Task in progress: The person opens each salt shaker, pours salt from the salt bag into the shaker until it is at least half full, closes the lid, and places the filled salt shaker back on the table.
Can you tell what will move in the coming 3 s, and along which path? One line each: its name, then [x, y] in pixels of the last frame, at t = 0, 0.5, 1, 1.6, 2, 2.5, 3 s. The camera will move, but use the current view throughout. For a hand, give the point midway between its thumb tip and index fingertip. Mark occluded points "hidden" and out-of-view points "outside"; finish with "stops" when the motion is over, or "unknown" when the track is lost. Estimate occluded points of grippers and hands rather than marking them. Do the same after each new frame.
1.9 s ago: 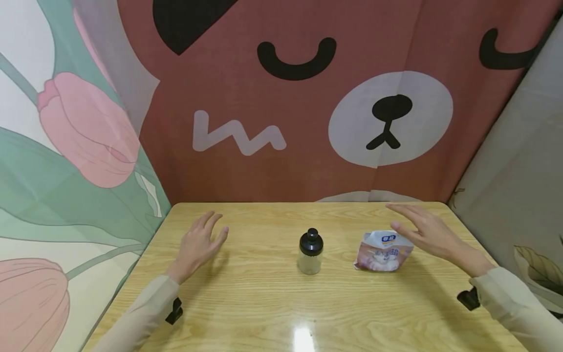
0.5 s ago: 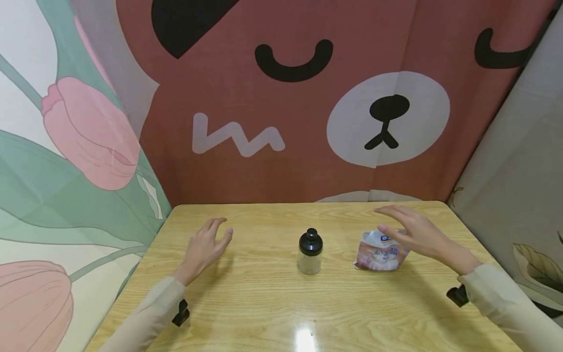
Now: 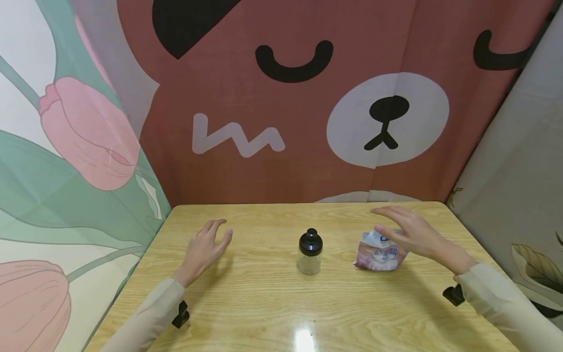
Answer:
left hand: [230, 226] [232, 228] [232, 228] [232, 229] [232, 228] [238, 228] [243, 229]
right hand: [377, 221] [374, 221] [372, 222] [369, 222] [367, 221] [365, 221] [361, 224]

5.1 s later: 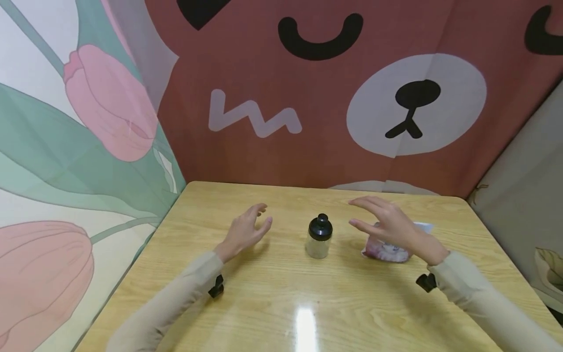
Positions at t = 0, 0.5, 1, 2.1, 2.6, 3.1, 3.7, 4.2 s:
left hand: [271, 213] [275, 215] [283, 218] [295, 227] [303, 230] [315, 235] [322, 236] [322, 236]
right hand: [353, 214] [350, 215] [342, 216] [329, 219] [324, 220] [320, 222] stops

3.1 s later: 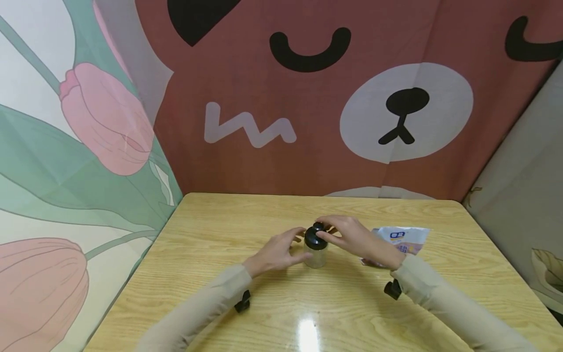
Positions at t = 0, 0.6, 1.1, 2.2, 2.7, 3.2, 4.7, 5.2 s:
black salt shaker lid: [317, 234] [316, 234] [316, 233] [316, 233] [317, 231] [317, 233] [335, 252] [335, 264]
right hand: [318, 230] [317, 230] [317, 230] [317, 228] [318, 227] [321, 228] [339, 250] [340, 263]

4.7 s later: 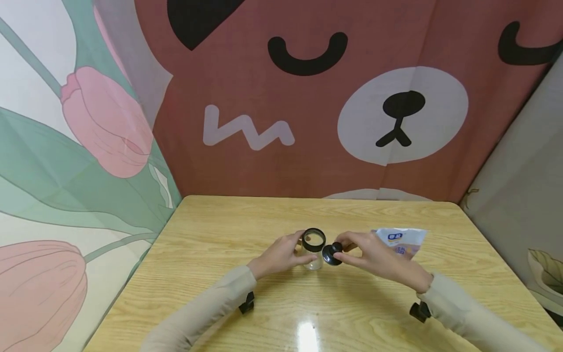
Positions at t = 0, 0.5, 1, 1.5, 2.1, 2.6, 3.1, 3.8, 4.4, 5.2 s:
black salt shaker lid: [333, 253] [334, 265] [334, 274] [334, 278] stops
right hand: [337, 251] [338, 264] [338, 273] [339, 276] [340, 280] [339, 279] [338, 278] [336, 276] [342, 270] [358, 265]

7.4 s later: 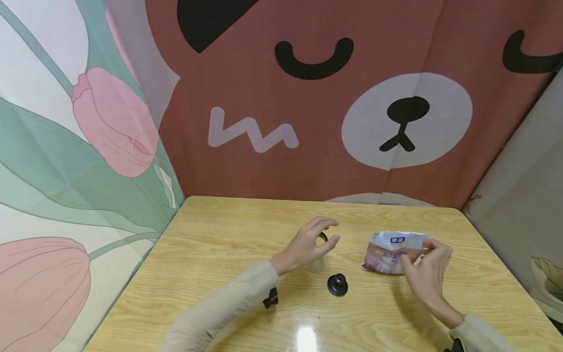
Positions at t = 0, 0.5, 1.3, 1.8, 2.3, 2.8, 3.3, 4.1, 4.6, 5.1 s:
left hand: [341, 232] [350, 233] [365, 240] [366, 239] [373, 242] [375, 245] [376, 250] [377, 255] [377, 254] [375, 249]
right hand: [421, 252] [426, 251] [419, 253] [409, 263] [406, 265] [405, 272] [404, 272] [398, 277] [398, 275] [395, 264]

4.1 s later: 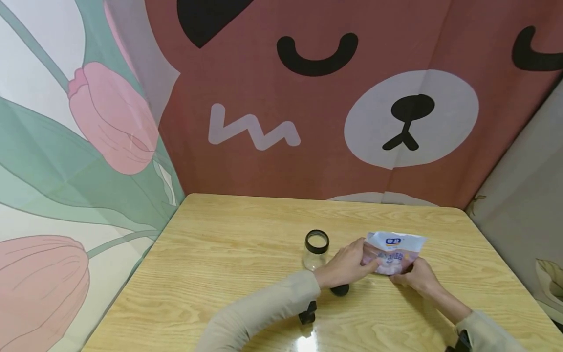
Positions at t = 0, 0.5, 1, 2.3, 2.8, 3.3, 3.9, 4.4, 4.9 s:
white and pink salt bag: [391, 253] [391, 253] [390, 249] [384, 239] [385, 236] [382, 227] [382, 223] [383, 226] [377, 228]
left hand: [379, 255] [379, 255] [378, 249] [372, 239] [370, 236] [371, 233] [370, 231] [371, 234] [367, 235]
right hand: [400, 277] [400, 275] [397, 265] [393, 261] [392, 253] [397, 243] [393, 243] [388, 241] [380, 243]

